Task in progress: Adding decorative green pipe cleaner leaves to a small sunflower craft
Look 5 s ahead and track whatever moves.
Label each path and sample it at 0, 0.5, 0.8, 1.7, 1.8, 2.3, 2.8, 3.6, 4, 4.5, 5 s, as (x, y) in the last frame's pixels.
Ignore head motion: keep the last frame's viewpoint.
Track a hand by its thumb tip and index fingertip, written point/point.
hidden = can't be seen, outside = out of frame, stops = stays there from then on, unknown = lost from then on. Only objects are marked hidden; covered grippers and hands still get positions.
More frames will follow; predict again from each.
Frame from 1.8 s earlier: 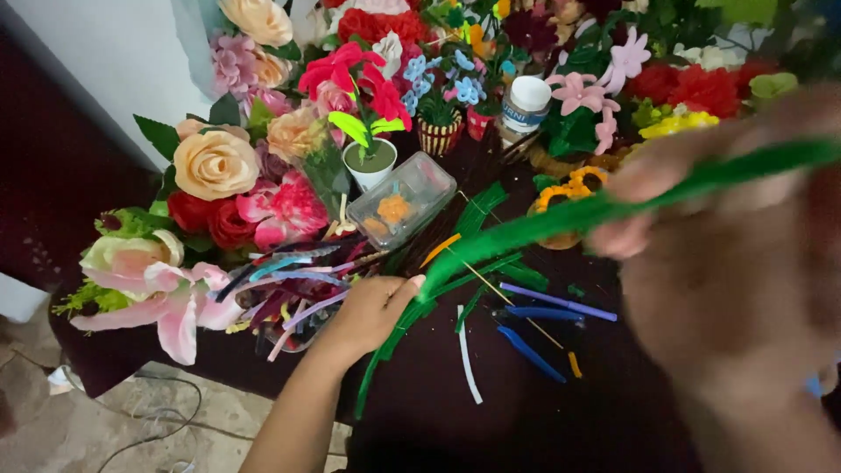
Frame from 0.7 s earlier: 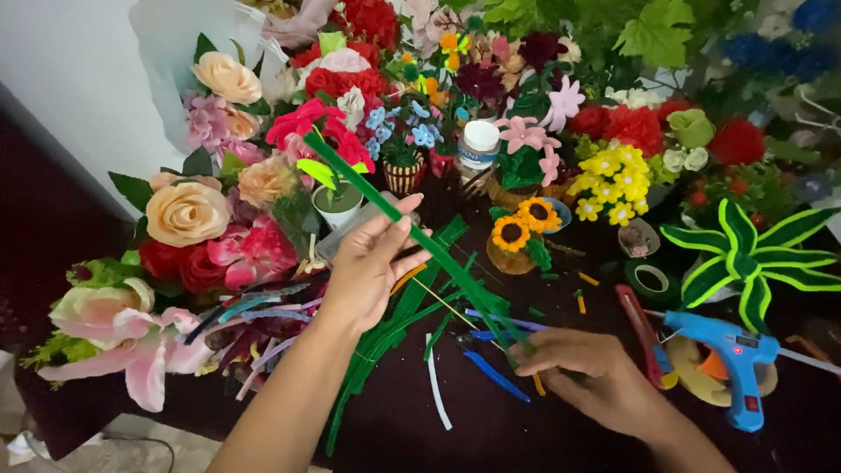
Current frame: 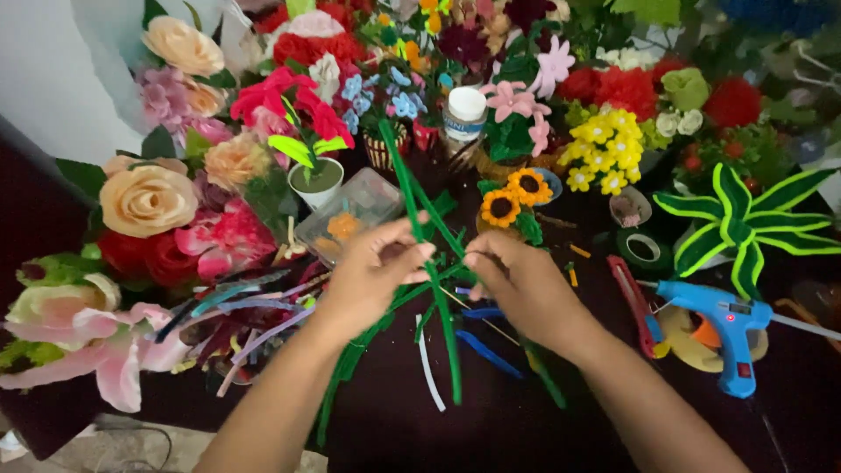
long green pipe cleaner: (428, 260) (378, 311) (378, 302) stops
pair of long green pipe cleaners: (477, 265) (537, 240) (507, 278) (533, 236) (536, 222) (534, 225) (530, 235) (571, 269) (559, 284) (557, 284) (531, 292)
bunch of short green pipe cleaner pieces: hidden hidden hidden (482, 244) (498, 228) (487, 216) (477, 232) (444, 201) (440, 204) (436, 200) (471, 218)
left hand: (429, 253)/(426, 224) (397, 248)/(388, 234) (451, 287)/(449, 299) (475, 265)/(463, 255) (492, 253)/(474, 242) (494, 230)/(488, 225) (477, 236)/(479, 237) (441, 208)/(444, 194) (436, 206)/(443, 188) (424, 203)/(431, 181) (484, 238)/(486, 208)
right hand: (469, 257)/(460, 261) (525, 252)/(525, 249) (498, 278)/(499, 282) (500, 256)/(508, 244) (510, 240)/(519, 234) (497, 237)/(508, 237) (502, 234)/(499, 244) (541, 231)/(527, 224) (526, 242)/(509, 244) (529, 241)/(513, 243) (513, 243)/(495, 235)

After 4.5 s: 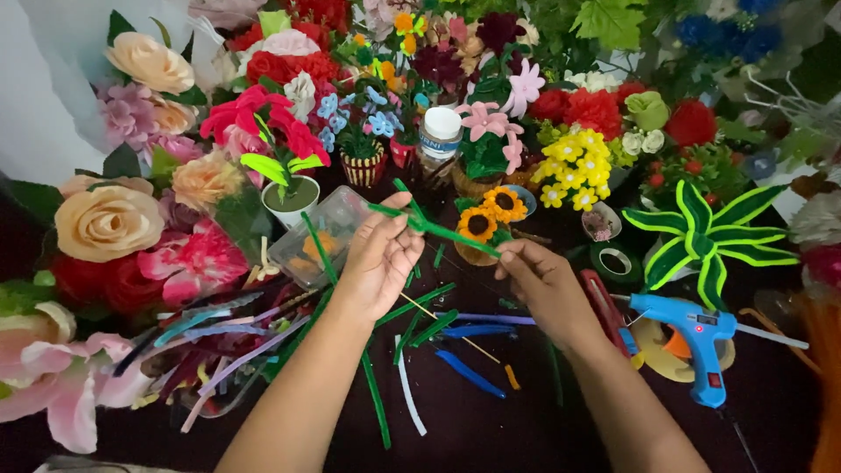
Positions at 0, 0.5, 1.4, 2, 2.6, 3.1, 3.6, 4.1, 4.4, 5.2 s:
pair of long green pipe cleaners: (535, 300) (510, 309) (535, 286) (490, 297) (528, 286) (529, 276) (492, 290) (472, 235) (466, 242) (458, 243)
bunch of short green pipe cleaner pieces: (414, 218) (450, 236) (480, 221) (441, 237) hidden hidden hidden (470, 237) (465, 244) (460, 256)
left hand: (402, 220)/(408, 198) (463, 256)/(464, 226) (468, 307)/(457, 301) (464, 243)/(474, 238) (439, 247)/(442, 245) (481, 245)/(477, 229) (470, 210)/(461, 193) (473, 225)/(485, 204) (460, 218)/(477, 206) (449, 209)/(463, 205)
right hand: (507, 257)/(491, 260) (491, 260)/(473, 252) (510, 256)/(502, 255) (484, 277)/(467, 255) (530, 284)/(504, 262) (523, 266)/(514, 251) (493, 297)/(467, 271) (471, 273)/(460, 280) (469, 272)/(458, 289) (466, 271)/(464, 284)

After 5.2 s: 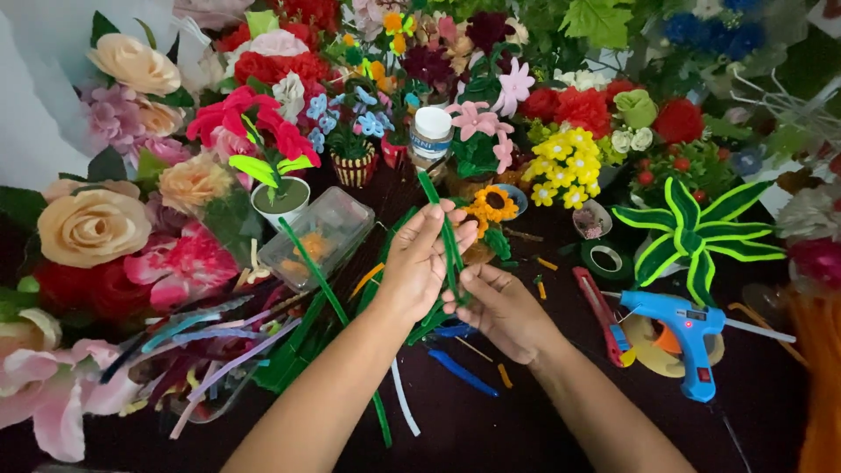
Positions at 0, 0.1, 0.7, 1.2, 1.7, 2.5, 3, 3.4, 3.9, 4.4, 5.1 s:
pair of long green pipe cleaners: (448, 243) (448, 241) (440, 239) (475, 251) (513, 252) (503, 256) (501, 256) (504, 248) (562, 250) (523, 283) (506, 306)
bunch of short green pipe cleaner pieces: (451, 256) (452, 257) (444, 248) (472, 238) (494, 222) (471, 235) (463, 229) (497, 232) (529, 335) hidden hidden
short green pipe cleaner piece: (430, 327) (430, 327) (430, 327) (430, 327) (430, 327) (430, 327) (430, 327) (430, 327) (430, 327) (436, 258) (443, 240)
left hand: (439, 210)/(453, 205) (438, 210)/(450, 204) (420, 204)/(432, 196) (472, 222)/(485, 210) (435, 303)/(437, 300) (422, 213)/(438, 206) (448, 236)/(465, 231) (482, 265)/(499, 264) (453, 304)/(450, 296) (441, 247)/(443, 243) (438, 226)/(440, 212)
right hand: (457, 272)/(455, 284) (459, 271)/(456, 277) (459, 278)/(453, 266) (475, 263)/(473, 255) (506, 246)/(511, 244) (497, 265)/(497, 250) (494, 258)/(494, 245) (502, 244)/(490, 240) (569, 224)/(560, 226) (508, 253)/(507, 242) (477, 275)/(477, 267)

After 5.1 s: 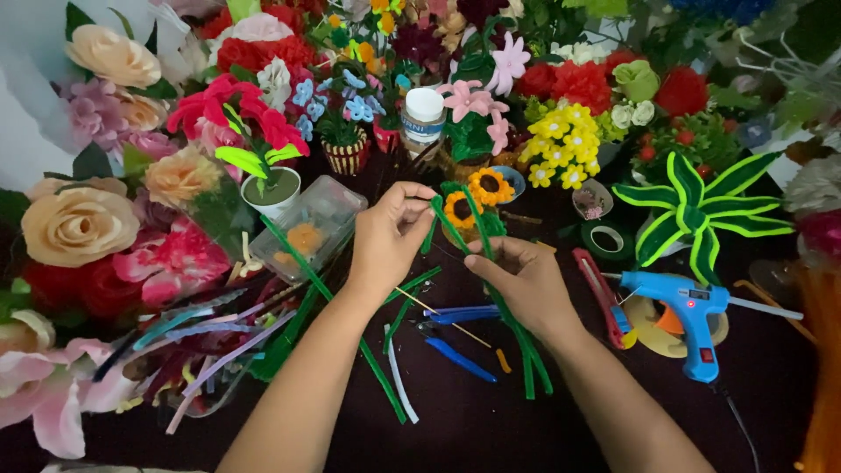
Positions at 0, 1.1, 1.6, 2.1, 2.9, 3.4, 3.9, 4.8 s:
pair of long green pipe cleaners: (499, 292) (506, 271) (535, 195) (515, 185) (516, 188) (516, 186) (517, 186) (511, 183)
bunch of short green pipe cleaner pieces: hidden hidden (495, 265) (480, 252) (477, 258) (474, 255) (478, 261) (468, 254)
left hand: (427, 212)/(429, 197) (475, 255)/(490, 202) (480, 254)/(470, 177) (468, 226)/(487, 192) (489, 254)/(507, 246) (483, 251)/(501, 243) (485, 240)/(501, 241) (470, 231)/(488, 244)
right hand: (470, 260)/(470, 253) (497, 227)/(491, 228) (562, 158)/(551, 158) (527, 150)/(517, 150) (544, 135)/(528, 133) (542, 137)/(528, 134) (544, 134)/(527, 131) (533, 142)/(521, 135)

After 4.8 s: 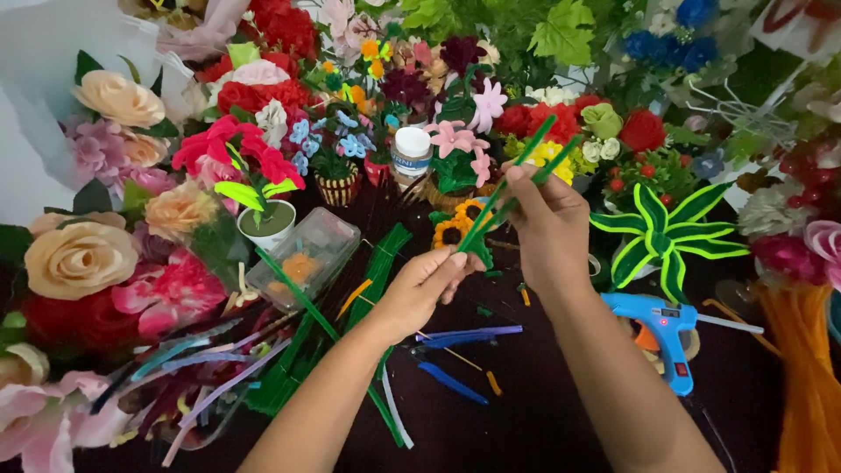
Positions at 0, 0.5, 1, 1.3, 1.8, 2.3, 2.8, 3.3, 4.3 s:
pair of long green pipe cleaners: (494, 213) (499, 220) (432, 194) (419, 182) (405, 196) (417, 189) stops
bunch of short green pipe cleaner pieces: (456, 279) (451, 276) (441, 265) (437, 251) (428, 264) (439, 267) (441, 270) (437, 264) (440, 263)
left hand: (458, 257)/(475, 269) (454, 255)/(473, 267) (437, 236)/(455, 231) (434, 227)/(453, 222) (417, 227)/(432, 225) (429, 225)/(450, 232) (430, 227)/(453, 232) (433, 226)/(451, 225) (440, 233)/(453, 225)
right hand: (512, 177)/(501, 170) (480, 221)/(471, 211) (446, 256)/(456, 246) (434, 272)/(446, 266) (433, 267)/(435, 274) (442, 260)/(430, 256) (442, 253)/(423, 267) (438, 264)/(427, 274) (444, 261)/(436, 285)

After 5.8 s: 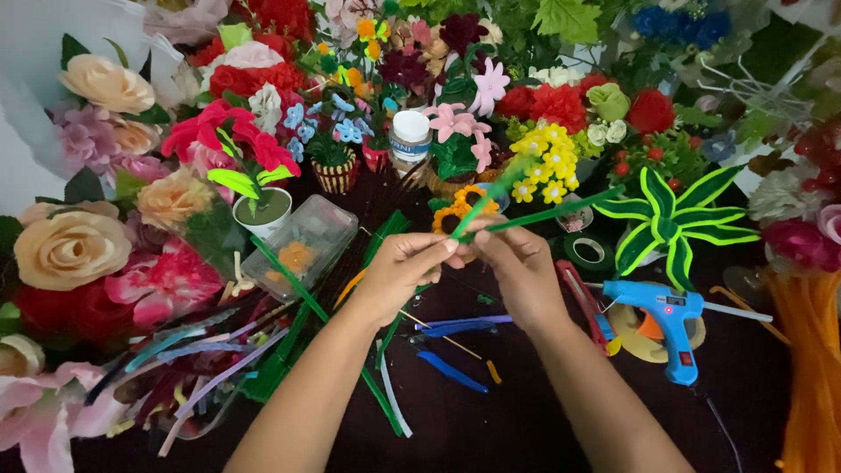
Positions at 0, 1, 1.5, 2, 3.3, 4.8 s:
pair of long green pipe cleaners: (506, 210) (504, 253) (503, 221) (486, 218) (474, 237) (444, 283)
left hand: (454, 246)/(466, 239) (452, 258)/(461, 262) (459, 272)/(467, 268) (453, 248)/(464, 250) (472, 287)/(484, 283) (453, 259)/(452, 259)
right hand: (472, 233)/(462, 236) (467, 255)/(450, 242) (461, 265)/(461, 261) (471, 237)/(482, 220) (478, 272)/(480, 265) (461, 246)/(458, 253)

